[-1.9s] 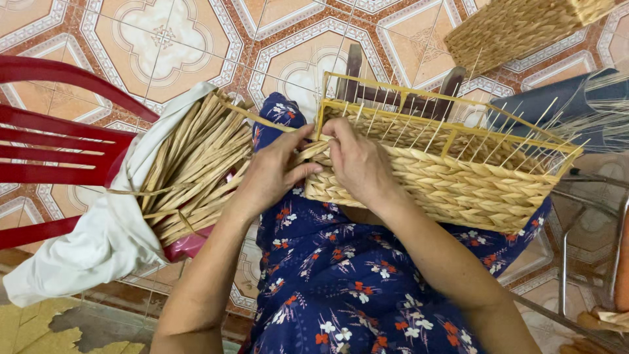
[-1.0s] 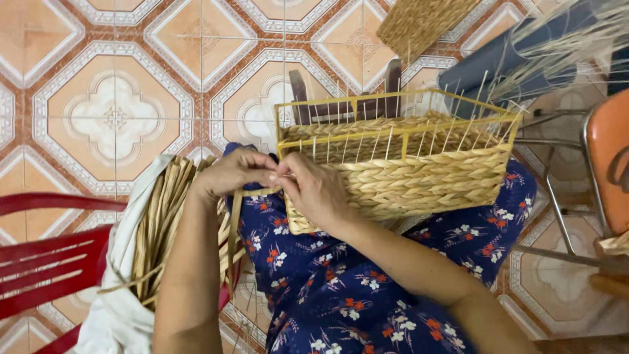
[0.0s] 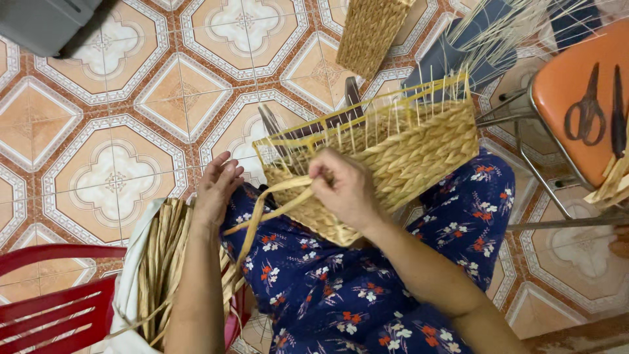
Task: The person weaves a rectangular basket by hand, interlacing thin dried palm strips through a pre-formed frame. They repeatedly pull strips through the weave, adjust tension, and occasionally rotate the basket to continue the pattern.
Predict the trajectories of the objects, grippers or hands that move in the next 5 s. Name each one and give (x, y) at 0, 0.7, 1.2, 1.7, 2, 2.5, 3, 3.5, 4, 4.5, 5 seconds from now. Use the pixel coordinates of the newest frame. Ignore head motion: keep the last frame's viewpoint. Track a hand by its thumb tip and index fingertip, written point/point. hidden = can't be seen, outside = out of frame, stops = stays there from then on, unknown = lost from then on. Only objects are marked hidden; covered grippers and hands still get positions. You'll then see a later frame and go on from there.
partly woven rectangular basket with yellow frame: (374, 157) (391, 177) (369, 199) (365, 205) (364, 203) (358, 200) (371, 206) (359, 197) (368, 201) stops
long dried palm strip: (258, 211) (402, 238) (414, 279) (402, 254) (406, 234) (369, 222) (338, 245) (308, 265) outside outside outside
short dried palm strip: (270, 213) (416, 259) (402, 302) (447, 248) (421, 298) (403, 300) (432, 286) (444, 270) (396, 246) (476, 214) (410, 246)
left hand: (230, 165)/(230, 155) (299, 162)/(314, 153) (292, 230)/(299, 214) (404, 281)/(386, 234) (391, 251)/(387, 235) (434, 214)/(437, 212) (410, 243)/(415, 222) (452, 323)/(437, 244) (404, 217)/(425, 207) (444, 215)/(435, 208) (379, 248)/(373, 238)
right hand: (315, 171)/(316, 176) (481, 190)/(484, 192) (460, 209)/(459, 204) (449, 211)/(448, 199) (448, 223)/(449, 204) (451, 204)/(452, 192) (448, 206)/(439, 198) (453, 199)/(455, 186) (441, 220)/(439, 206) (450, 207)/(445, 196) (437, 215)/(436, 209)

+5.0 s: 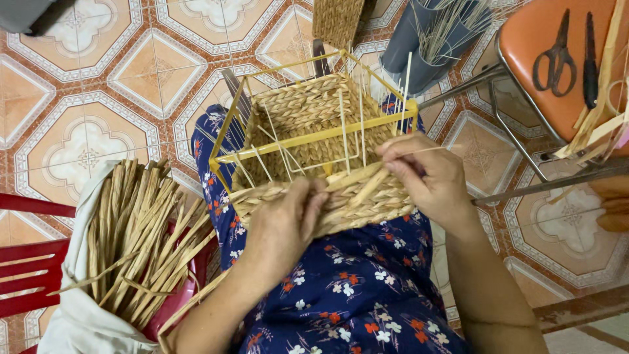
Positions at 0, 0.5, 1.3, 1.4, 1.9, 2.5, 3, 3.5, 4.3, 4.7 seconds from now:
long dried palm strip: (201, 293) (219, 276) (281, 195) (286, 219) (335, 249) (257, 261) (226, 250) (252, 260) (327, 208) (318, 194)
short dried palm strip: (344, 180) (310, 189) (258, 229) (250, 235) (250, 235) (364, 237) (365, 223) (319, 176) (258, 207) (247, 203)
left hand: (326, 194)/(321, 185) (343, 208)/(357, 167) (362, 175)/(364, 154) (364, 167)/(363, 141) (373, 172)/(366, 160) (348, 209)/(345, 181) (361, 233)/(332, 180) (279, 162)/(319, 161) (312, 205)/(302, 191) (342, 232)/(334, 179)
right hand: (387, 162)/(386, 155) (399, 167)/(395, 150) (386, 162)/(385, 157) (387, 163)/(386, 155) (395, 161)/(390, 153) (376, 169)/(369, 164) (382, 159)/(383, 149) (355, 177)/(356, 166) (353, 178)/(351, 173) (370, 166)/(370, 154)

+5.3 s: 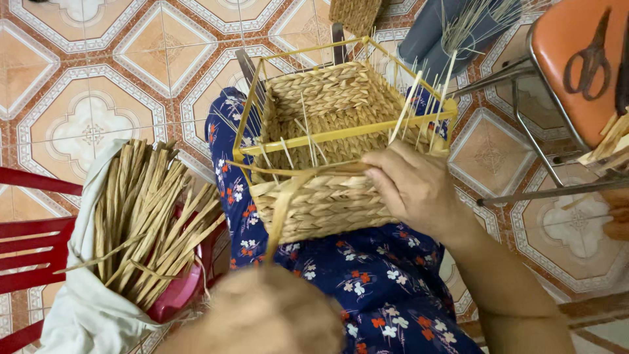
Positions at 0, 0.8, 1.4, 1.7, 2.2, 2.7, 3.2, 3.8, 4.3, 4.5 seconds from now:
long dried palm strip: (282, 202) (265, 213) (364, 264) (391, 269) (378, 272) (357, 237) (359, 175) (356, 167) (308, 258) (282, 263)
short dried palm strip: (285, 172) (346, 234) (338, 262) (346, 258) (345, 259) (337, 264) (349, 238) stops
left hand: (355, 311)/(337, 290) (355, 214)/(350, 197) (364, 200)/(364, 187) (366, 190)/(367, 176) (368, 197)/(373, 178) (372, 200)/(372, 185) (367, 196)/(370, 179) (350, 189)/(341, 175) (199, 338)/(201, 338) outside
right hand: (370, 168)/(370, 156) (377, 190)/(372, 171) outside/(428, 13) (376, 153)/(362, 156) (378, 160)/(360, 163) (373, 159)/(359, 163) (377, 164)/(361, 167) (365, 143)/(355, 150) (373, 160)/(361, 162) (360, 131)/(349, 132)

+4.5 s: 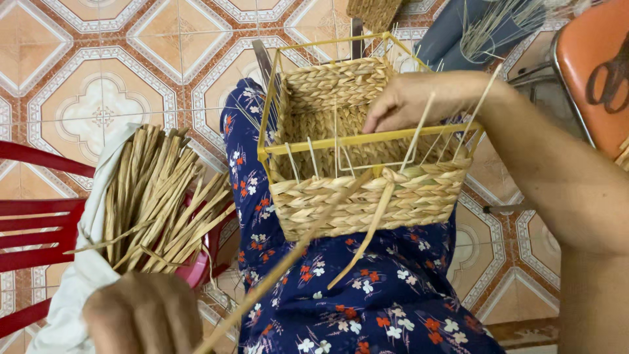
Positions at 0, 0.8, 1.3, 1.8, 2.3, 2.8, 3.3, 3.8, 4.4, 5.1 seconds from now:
partly woven rectangular basket with yellow frame: (364, 136) (371, 139) (381, 145) (380, 140) (382, 145) (378, 147) (380, 144) (377, 147) stops
long dried palm strip: (290, 258) (224, 172) (211, 170) (222, 211) (224, 197) (207, 175) (285, 186) (360, 198) (252, 227) (238, 246)
short dried palm strip: (370, 234) (401, 243) (411, 240) (411, 240) (386, 179) (360, 178) (321, 196) (293, 179) (332, 173) (338, 178)
left hand: (134, 350)/(144, 348) (268, 194)/(290, 196) (265, 195)/(287, 189) (281, 243)/(282, 261) (370, 208)/(366, 180) (335, 166)/(354, 145) (374, 222)/(379, 205) (344, 224)/(334, 164) (272, 161)/(301, 156) (353, 193)/(350, 174)
right hand: (377, 131)/(365, 133) (424, 175)/(419, 170) (475, 166)/(472, 138) (466, 159)/(467, 147) (410, 173)/(403, 153) (385, 168)/(383, 159) (370, 165)/(366, 157) (379, 164)/(382, 155) (360, 168)/(362, 161) (361, 164)/(356, 155)

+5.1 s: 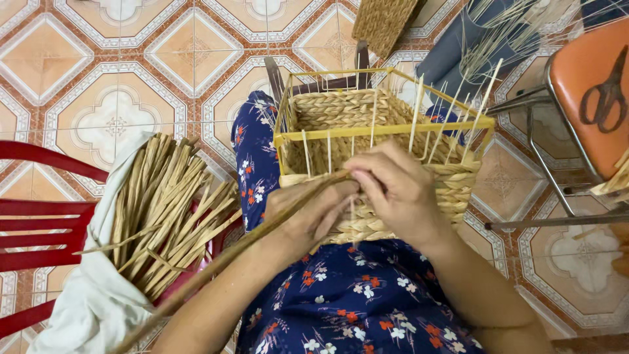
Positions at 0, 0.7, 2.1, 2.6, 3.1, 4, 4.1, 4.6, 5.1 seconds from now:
partly woven rectangular basket with yellow frame: (378, 155) (374, 153) (360, 151) (361, 144) (361, 144) (380, 153) stops
long dried palm strip: (241, 246) (199, 207) (290, 249) (276, 238) (276, 238) hidden hidden hidden (216, 218)
short dried palm strip: (339, 181) (346, 186) (300, 180) (295, 173) (295, 173) (319, 178) (331, 178) hidden hidden
long wide dried palm strip: hidden hidden hidden hidden hidden (206, 220) (223, 220) (230, 217) (231, 207)
left hand: (352, 197)/(350, 178) (334, 224)/(333, 165) (299, 187)/(292, 189) (182, 173)/(183, 169) (180, 179)/(179, 179) (324, 219)/(329, 188) (330, 200)/(333, 177) (336, 194)/(337, 170) (338, 179)/(328, 175)
right hand: (360, 170)/(356, 161) (369, 165)/(371, 149) (339, 164)/(343, 157) (359, 222)/(352, 205) (421, 207)/(415, 194) (354, 173)/(356, 163) (357, 176)/(358, 170) (363, 198)/(366, 190) (352, 200)/(350, 195)

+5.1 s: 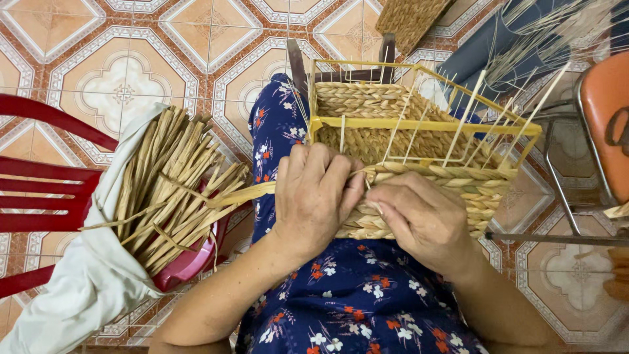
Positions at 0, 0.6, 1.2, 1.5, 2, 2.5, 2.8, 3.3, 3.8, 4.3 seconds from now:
long dried palm strip: (231, 202) (245, 200) (335, 178) (325, 188) (305, 204) (199, 196) (239, 154) (291, 248) (282, 261) (286, 257)
long wide dried palm strip: (251, 193) (254, 193) (211, 119) (275, 164) (234, 173) (213, 189) (229, 154) (254, 125) (154, 118) (461, 128)
left hand: (361, 174)/(352, 169) (329, 209)/(346, 161) (323, 168)/(337, 152) (350, 192)/(350, 180) (294, 191)/(281, 161) (316, 184)/(305, 178) (331, 212)/(320, 191) (301, 162)/(307, 151) (318, 150)/(331, 138) (285, 150)/(293, 138)
right hand: (373, 197)/(373, 192) (378, 150)/(383, 145) (355, 162)/(356, 152) (352, 158)/(350, 147) (351, 157)/(354, 144) (327, 190)/(324, 163) (335, 162)/(338, 151) (341, 166)/(333, 149) (338, 179)/(328, 156) (398, 181)/(386, 168)

